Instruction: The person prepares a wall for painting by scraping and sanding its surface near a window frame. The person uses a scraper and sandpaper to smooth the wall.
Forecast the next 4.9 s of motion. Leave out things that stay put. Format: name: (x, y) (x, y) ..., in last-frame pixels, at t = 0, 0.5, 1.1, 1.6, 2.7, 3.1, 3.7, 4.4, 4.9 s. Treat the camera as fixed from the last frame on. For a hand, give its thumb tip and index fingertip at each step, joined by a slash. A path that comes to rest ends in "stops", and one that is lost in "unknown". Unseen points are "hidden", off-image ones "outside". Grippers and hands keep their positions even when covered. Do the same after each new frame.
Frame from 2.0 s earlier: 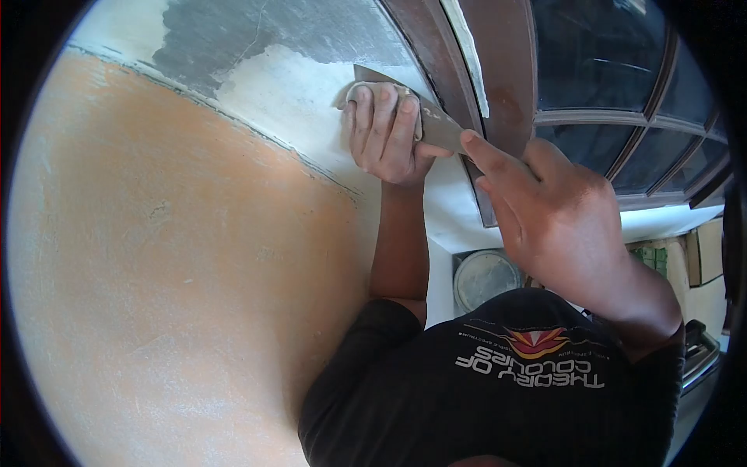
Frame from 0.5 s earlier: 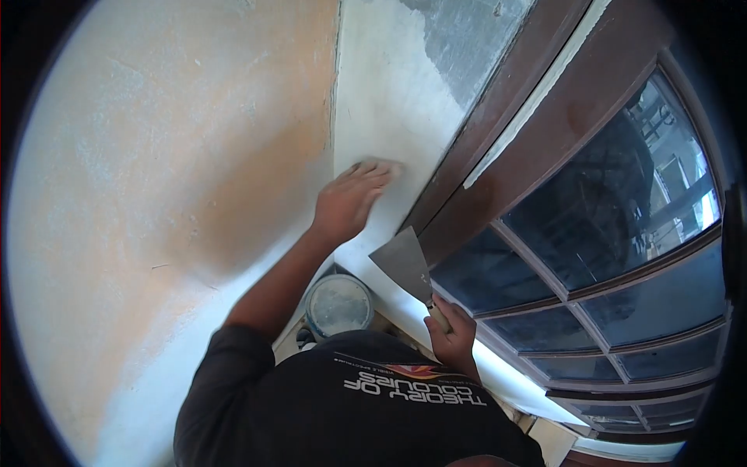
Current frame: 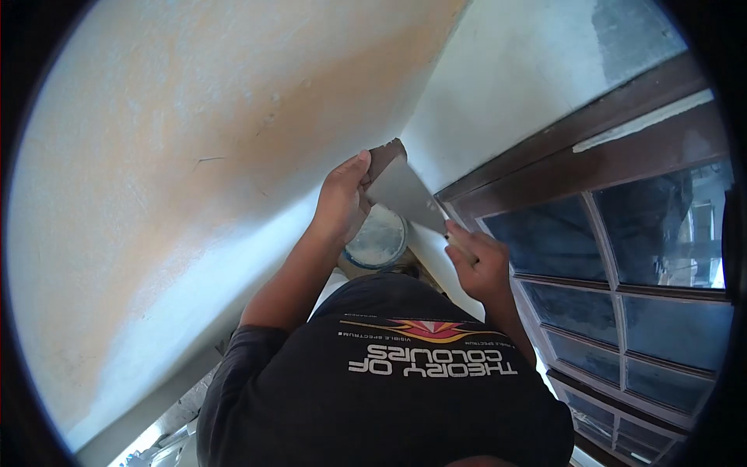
metal scraper with wooden handle: (427, 211) (433, 208) (424, 207) (447, 193) (442, 242) (399, 233) (422, 212) (565, 212) (593, 168)
brown piece of sandpaper: (384, 158) (373, 183) (386, 174) (402, 191) (374, 197) (366, 194) (373, 221) (446, 100) (557, 149)
left hand: (364, 152)/(388, 155) (353, 160)/(377, 162) (370, 164)/(390, 162) (383, 175)/(402, 170) (359, 172)/(381, 175) (352, 183)/(374, 184) (355, 209)/(371, 205) (476, 115)/(460, 93) (579, 141)/(604, 151)
right hand: (450, 249)/(450, 222) (445, 242)/(451, 224) (443, 239)/(438, 217) (466, 223)/(460, 202) (450, 274)/(444, 252) (421, 252)/(411, 240) (445, 230)/(433, 224) (547, 262)/(573, 232) (586, 217)/(607, 185)

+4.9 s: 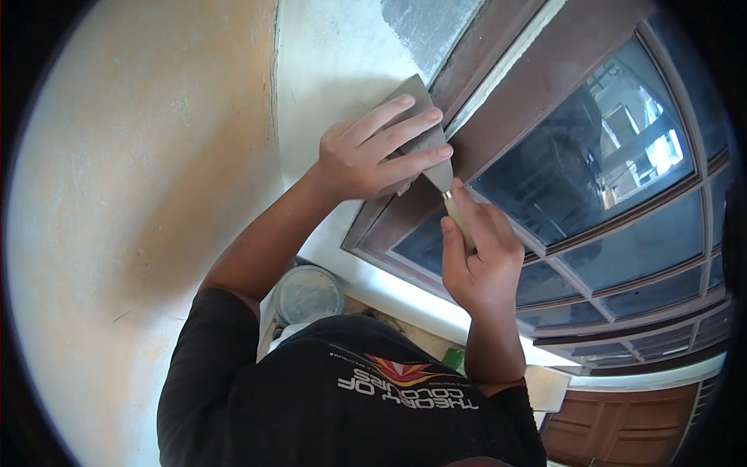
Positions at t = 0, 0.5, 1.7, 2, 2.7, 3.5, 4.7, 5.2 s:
brown piece of sandpaper: (394, 175) (389, 142) (402, 172) (399, 170) stops
left hand: (418, 152)/(445, 149) (425, 155)/(438, 150) (411, 177)/(440, 137) (417, 178)/(431, 124) (411, 173)/(439, 134) (409, 166)/(436, 127) (413, 170)/(437, 129) (418, 164)/(422, 119)
right hand: (452, 225)/(458, 183) (439, 242)/(443, 201) (439, 236)/(446, 197) (440, 237)/(448, 198) (439, 240)/(446, 199) (438, 235)/(448, 198) (444, 235)/(446, 195) (451, 231)/(457, 196)

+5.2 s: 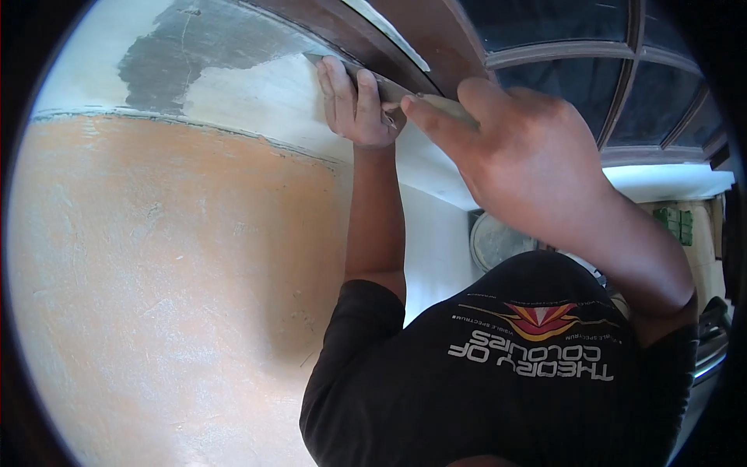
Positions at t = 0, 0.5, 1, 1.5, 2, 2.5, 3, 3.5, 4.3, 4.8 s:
metal scraper with wooden handle: (394, 95) (393, 91) (384, 93) (384, 101) (382, 100) (379, 102) (380, 99) (378, 93) (379, 96) (380, 100)
brown piece of sandpaper: (390, 120) (391, 119) (385, 121) (378, 124) (376, 126) (374, 127) (378, 125) (376, 120) (374, 124) (373, 126)
left hand: (397, 101)/(362, 67) (395, 104)/(356, 69) (396, 101)/(361, 65) (387, 110)/(352, 71) (384, 111)/(352, 75) (387, 110)/(352, 74) (391, 113)/(346, 84) (390, 108)/(345, 76) (383, 105)/(346, 72) (381, 114)/(355, 76)
right hand: (470, 133)/(428, 104) (469, 140)/(451, 113) (467, 136)/(425, 106) (462, 137)/(413, 106) (457, 142)/(402, 114) (461, 143)/(408, 112) (455, 142)/(405, 107) (458, 135)/(409, 105) (453, 139)/(398, 107) (456, 145)/(405, 112)

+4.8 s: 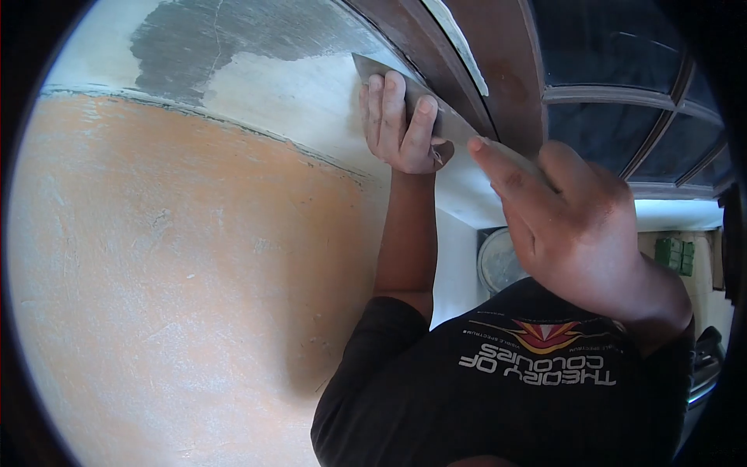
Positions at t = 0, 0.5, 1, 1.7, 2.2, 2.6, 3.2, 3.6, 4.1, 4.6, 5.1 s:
metal scraper with wooden handle: (454, 126) (456, 121) (549, 195) (521, 300) (574, 242) (565, 262) (503, 283) (517, 243) (523, 246) (546, 237) (543, 237)
brown piece of sandpaper: (438, 153) (439, 149) (452, 199) (469, 262) (492, 283) (501, 282) (459, 293) (462, 292) (478, 287) (460, 275) (413, 199)
left hand: (446, 140)/(426, 92) (441, 132)/(415, 84) (475, 213)/(463, 186) (469, 261)/(468, 255) (480, 282)/(475, 279) (483, 288)/(489, 270) (437, 292)/(457, 273) (437, 294)/(459, 276) (456, 298)/(474, 277) (441, 286)/(448, 272) (418, 208)/(405, 189)
right hand: (527, 190)/(489, 150) (531, 180)/(491, 142) (582, 249)/(584, 214) (561, 322)/(549, 299) (605, 260)/(595, 236) (590, 264)/(580, 249) (528, 300)/(511, 284) (542, 260)/(534, 240) (543, 256)/(532, 240) (564, 261)/(556, 243) (561, 273)/(561, 244)

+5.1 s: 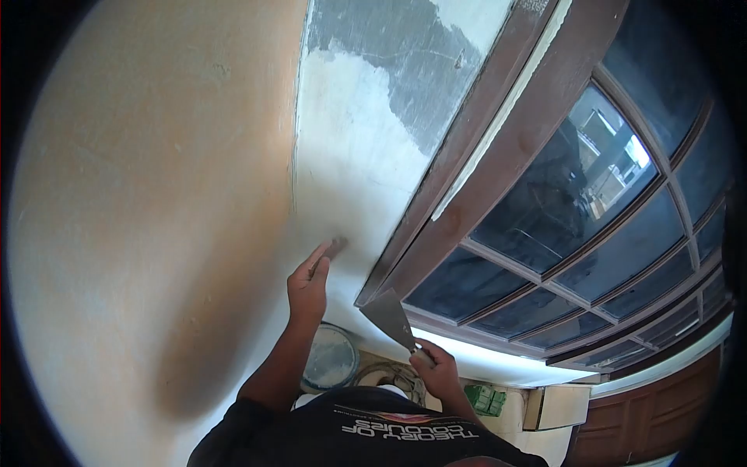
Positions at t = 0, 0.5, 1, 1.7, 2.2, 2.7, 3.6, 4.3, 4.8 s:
metal scraper with wooden handle: (402, 332) (411, 319) (398, 330) (395, 334) (389, 337) (395, 333) (477, 243) (410, 266) (419, 228)
brown piece of sandpaper: (329, 252) (393, 134) (401, 109) (396, 140) (444, 48) (395, 72) (377, 202) (372, 309) (371, 291)
left hand: (329, 261)/(326, 241) (416, 165)/(422, 135) (420, 154)/(425, 123) (411, 175)/(423, 146) (451, 105)/(468, 73) (417, 130)/(426, 98) (385, 235)/(394, 208) (358, 317)/(357, 310) (362, 301)/(352, 281)
right hand: (409, 361)/(413, 342) (423, 346)/(425, 330) (413, 354)/(413, 338) (408, 356)/(407, 340) (404, 359)/(404, 344) (406, 362)/(407, 344) (460, 284)/(459, 260) (389, 312)/(400, 297) (389, 285)/(402, 266)

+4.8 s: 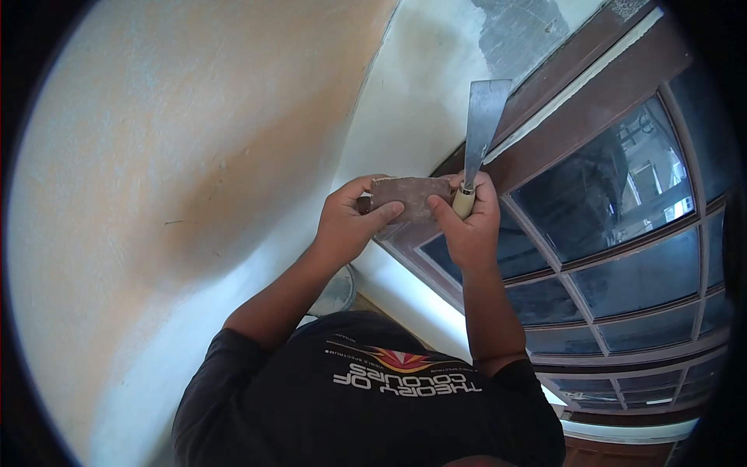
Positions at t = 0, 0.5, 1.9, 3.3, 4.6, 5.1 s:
metal scraper with wooden handle: (475, 155) (488, 176) (454, 195) (486, 217) (488, 220) (495, 138)
brown piece of sandpaper: (410, 201) (403, 221) (420, 233) hidden (431, 72) (438, 52)
left hand: (398, 207)/(393, 187) (389, 250)/(399, 247) (388, 255)/(408, 237) (548, 27)/outside (429, 92)/(434, 68) (433, 83)/(454, 63)
right hand: (430, 200)/(448, 186) (436, 215)/(457, 203) (410, 235)/(428, 227) (464, 257)/(479, 231) (481, 272)/(498, 244) (489, 187)/(507, 156)

